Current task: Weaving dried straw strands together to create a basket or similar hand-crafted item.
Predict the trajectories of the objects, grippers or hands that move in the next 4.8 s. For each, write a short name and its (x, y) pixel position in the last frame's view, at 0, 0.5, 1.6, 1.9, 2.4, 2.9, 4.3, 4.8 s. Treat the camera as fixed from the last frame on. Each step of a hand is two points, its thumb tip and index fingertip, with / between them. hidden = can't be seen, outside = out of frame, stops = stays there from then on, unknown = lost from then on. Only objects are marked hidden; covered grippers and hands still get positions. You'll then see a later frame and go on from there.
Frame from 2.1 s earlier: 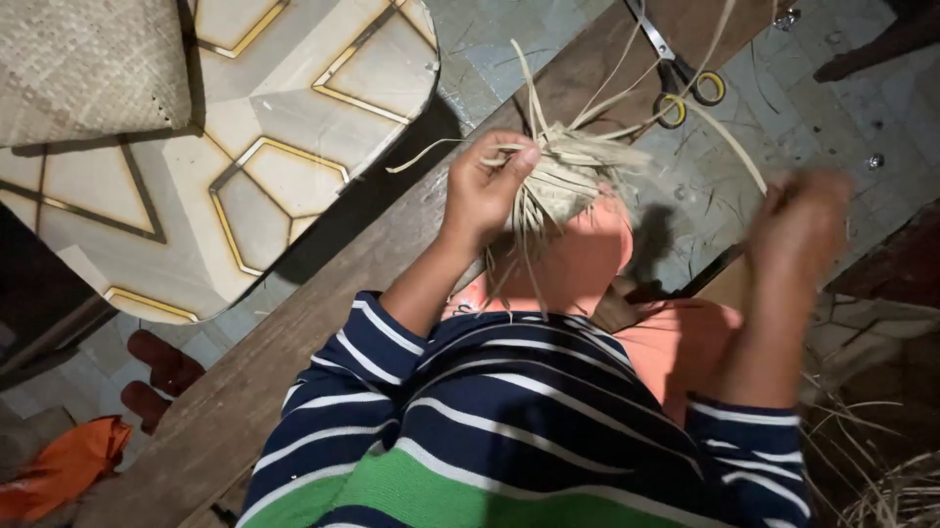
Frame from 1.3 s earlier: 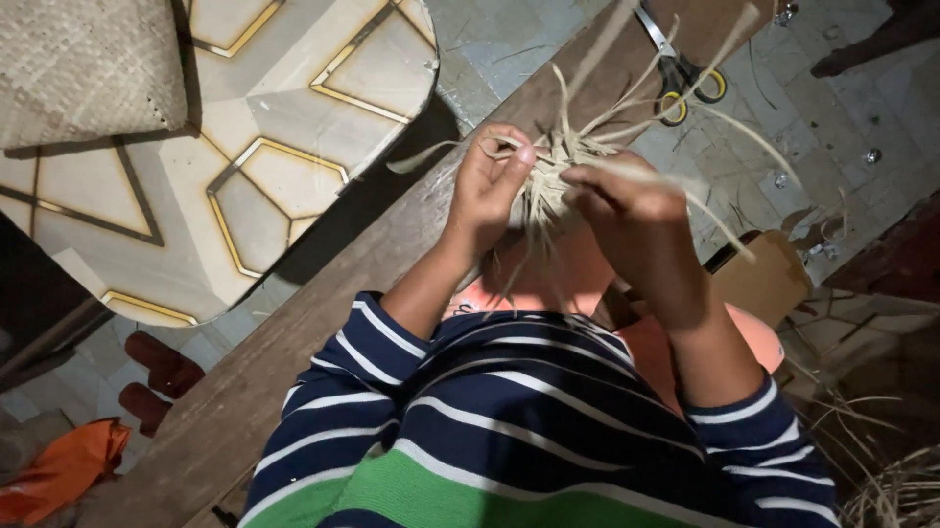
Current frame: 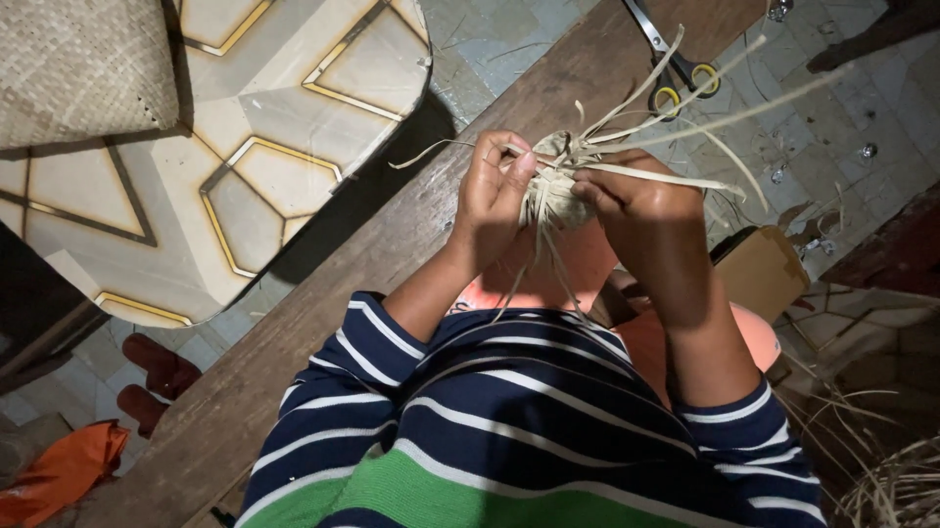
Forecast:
small woven straw basket with loose strands: (560, 182) (559, 184) (558, 196) (563, 203) (573, 208) (566, 190) (557, 191) (556, 201)
left hand: (531, 157)/(529, 149) (535, 161)/(529, 152) (535, 152)/(527, 146) (544, 165)/(537, 158) (550, 172)/(547, 165) (532, 154)/(531, 148) stops
right hand: (576, 184)/(578, 174) (564, 188)/(567, 176) (571, 196)/(567, 182) (571, 199)/(582, 194) (639, 357)/(592, 313) (571, 516)/(551, 486) (574, 195)/(566, 180) (572, 196)/(570, 183)

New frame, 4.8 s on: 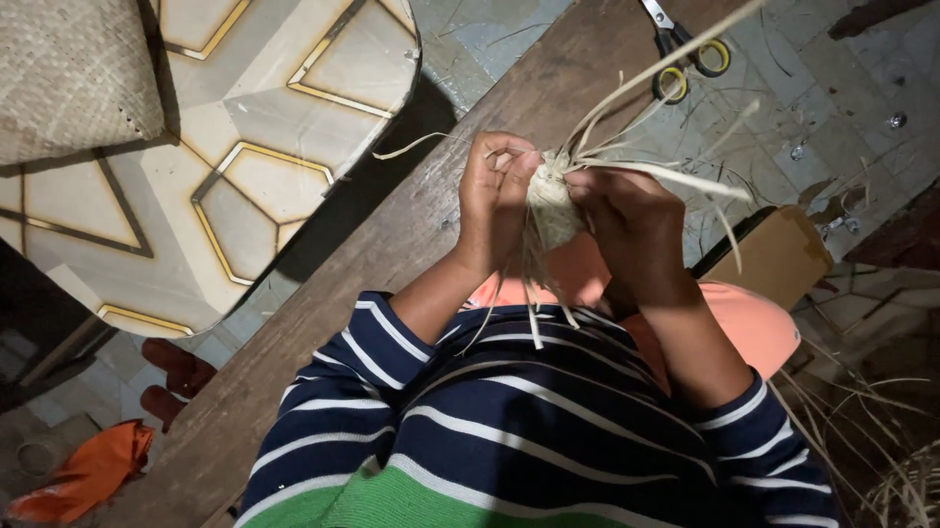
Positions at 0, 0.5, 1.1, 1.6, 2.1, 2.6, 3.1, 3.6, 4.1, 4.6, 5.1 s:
small woven straw basket with loose strands: (555, 198) (555, 192) (560, 189) (552, 190) (547, 202) (536, 196) (539, 199) (537, 203) (534, 206) (544, 204) (552, 208)
left hand: (535, 151)/(526, 144) (535, 151)/(530, 144) (551, 164)/(540, 160) (555, 182)/(546, 179) (550, 176)/(540, 177) (520, 195)/(515, 191) (514, 202)/(516, 197) (509, 197)/(507, 196) (504, 196)/(505, 192) (530, 201)/(512, 182) (506, 172)/(501, 160)
right hand: (571, 192)/(569, 178) (581, 190)/(565, 179) (582, 180)/(575, 159) (567, 182)/(562, 162) (550, 175)/(549, 171) (555, 194)/(556, 175) (555, 198)/(555, 186) (556, 195)/(558, 187) (551, 199)/(550, 188) (558, 210)/(552, 192) (599, 212)/(569, 191)

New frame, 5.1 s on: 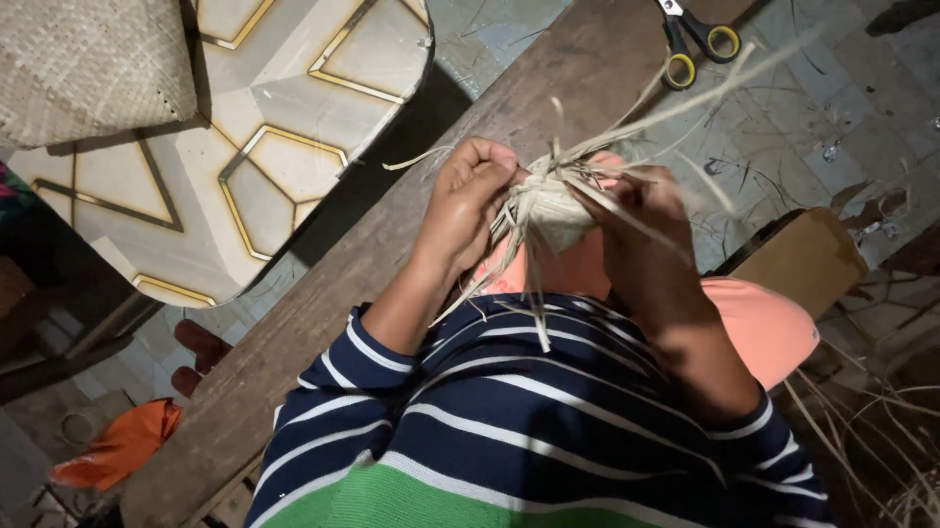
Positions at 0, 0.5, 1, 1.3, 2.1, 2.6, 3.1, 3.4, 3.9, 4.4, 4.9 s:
small woven straw basket with loose strands: (554, 201) (558, 189) (557, 188) (556, 191) (566, 194) (583, 228) (578, 210) (577, 211) (568, 205) (559, 200) (559, 192)
left hand: (508, 166)/(504, 154) (528, 198)/(518, 153) (522, 189)/(518, 165) (528, 194)/(518, 153) (547, 198)/(530, 173) (554, 231)/(582, 211) (553, 221)/(572, 172) (562, 221)/(566, 166) (556, 215)/(559, 162) (553, 196)/(558, 174) (553, 224)/(554, 207)
right hand: (601, 204)/(569, 183) (673, 218)/(657, 196) (674, 222)/(676, 213) (676, 230)/(686, 230) (603, 241)/(602, 225) (614, 151)/(594, 115) (607, 225)/(595, 206) (591, 223)/(587, 205) (588, 229)/(572, 203) (571, 198)/(570, 183) (574, 191)/(576, 180)

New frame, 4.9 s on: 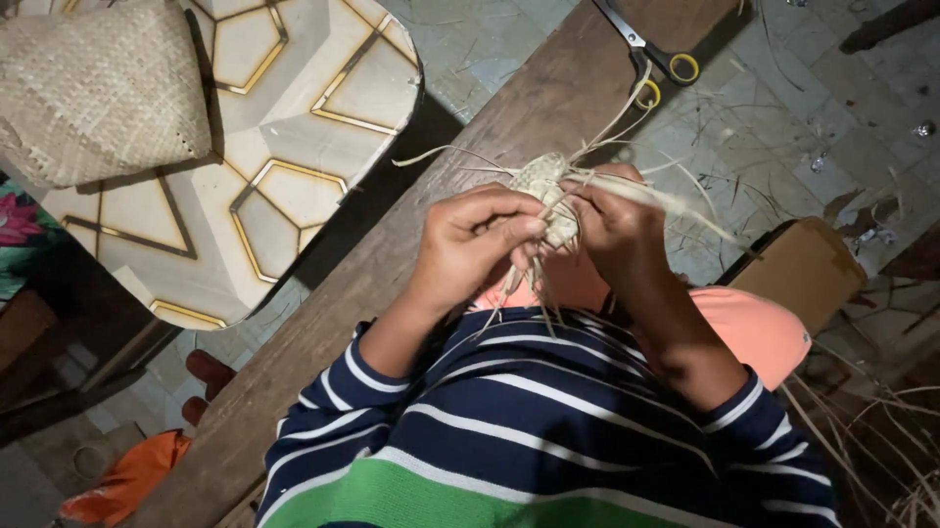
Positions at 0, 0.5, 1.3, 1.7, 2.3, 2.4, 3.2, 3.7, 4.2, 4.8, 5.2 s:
small woven straw basket with loose strands: (546, 198) (544, 201) (542, 201) (545, 202) (549, 204) (544, 204) (531, 208) stops
left hand: (540, 227)/(540, 211) (523, 219)/(529, 219) (521, 212)/(524, 214) (540, 206)/(541, 190) (530, 203)/(532, 196) (530, 206)/(529, 200) (513, 203)/(508, 189) (518, 200)/(517, 192) (516, 199)/(512, 197) (521, 200)/(520, 194) (529, 207)/(510, 168)
right hand: (562, 197)/(564, 187) (561, 213)/(567, 191) (558, 202)/(556, 189) (557, 199)/(556, 190) (575, 218)/(566, 199) (566, 218)/(568, 193) (560, 213)/(552, 204) (551, 214)/(566, 213) (554, 213)/(561, 206) (558, 212)/(568, 213) (550, 212)/(544, 205)

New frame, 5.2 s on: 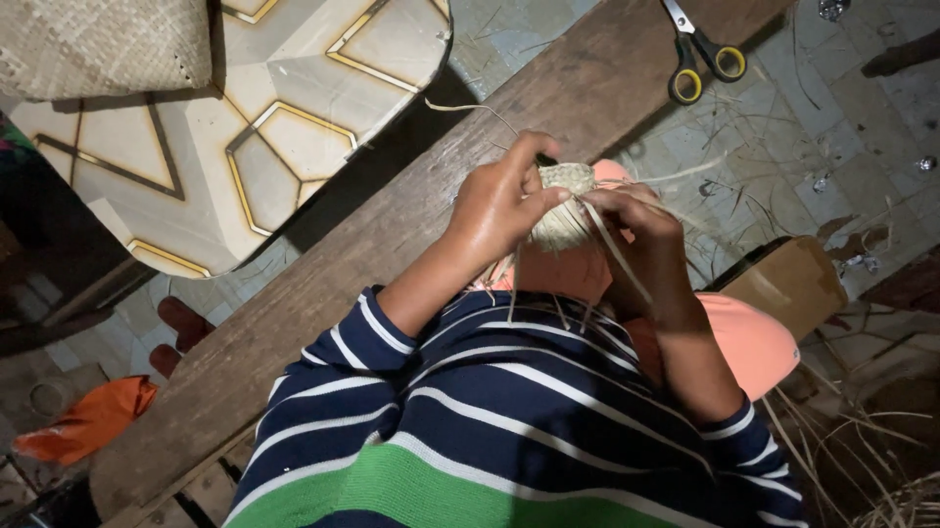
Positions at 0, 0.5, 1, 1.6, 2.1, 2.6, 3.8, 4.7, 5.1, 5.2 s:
left hand: (564, 200)/(551, 155) (542, 183)/(559, 165) (539, 196)/(555, 154) (530, 191)/(541, 175) (529, 200)/(546, 185) (544, 202)/(549, 185) (546, 184)/(546, 172) (552, 189)/(548, 170) (543, 183)/(544, 169) (545, 185)/(545, 170)
right hand: (585, 208)/(581, 199) (584, 209)/(585, 193) (598, 214)/(574, 189) (694, 191)/(704, 189) (716, 199)/(705, 181) (716, 204)/(708, 184) (703, 218)/(700, 191) (710, 216)/(711, 202) (701, 219)/(700, 201) (703, 220)/(702, 200)

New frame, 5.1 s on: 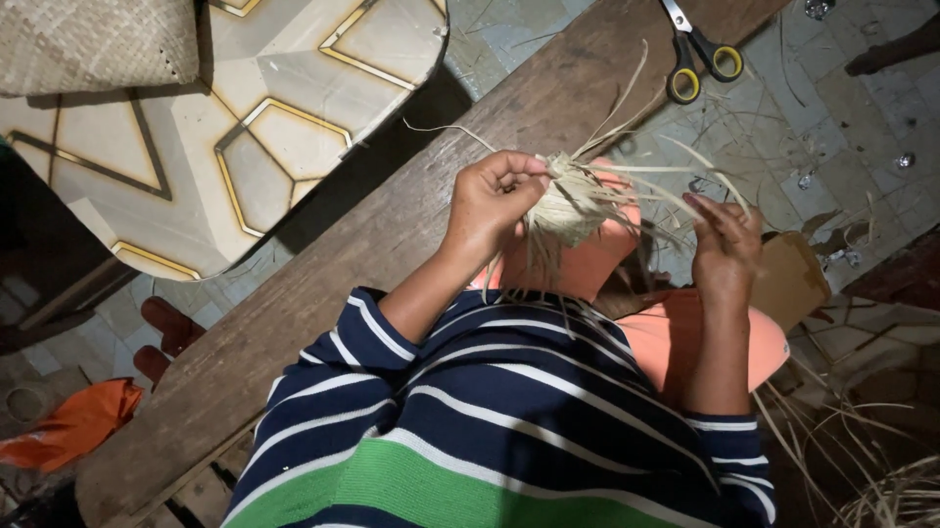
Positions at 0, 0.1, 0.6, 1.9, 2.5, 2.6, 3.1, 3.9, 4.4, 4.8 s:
small woven straw basket with loose strands: (567, 198) (568, 198) (569, 202) (563, 193) (562, 201) (561, 201) (581, 215) (589, 189) (585, 192) (580, 203)
left hand: (543, 181)/(543, 167) (545, 183)/(544, 168) (548, 188)/(547, 170) (549, 193)/(548, 163) (557, 205)/(536, 162) (559, 207)/(538, 162) (546, 223)/(575, 205) (578, 201)/(586, 150) (575, 201)/(584, 149) (566, 211)/(577, 161)
right hand: (697, 218)/(696, 200) (698, 219)/(698, 199) (688, 222)/(691, 203) (630, 276)/(619, 254) (560, 206)/(562, 186) (557, 216)/(559, 203) (621, 97)/(632, 97) (608, 190)/(607, 169) (607, 188)/(601, 180) (581, 204)/(585, 190)

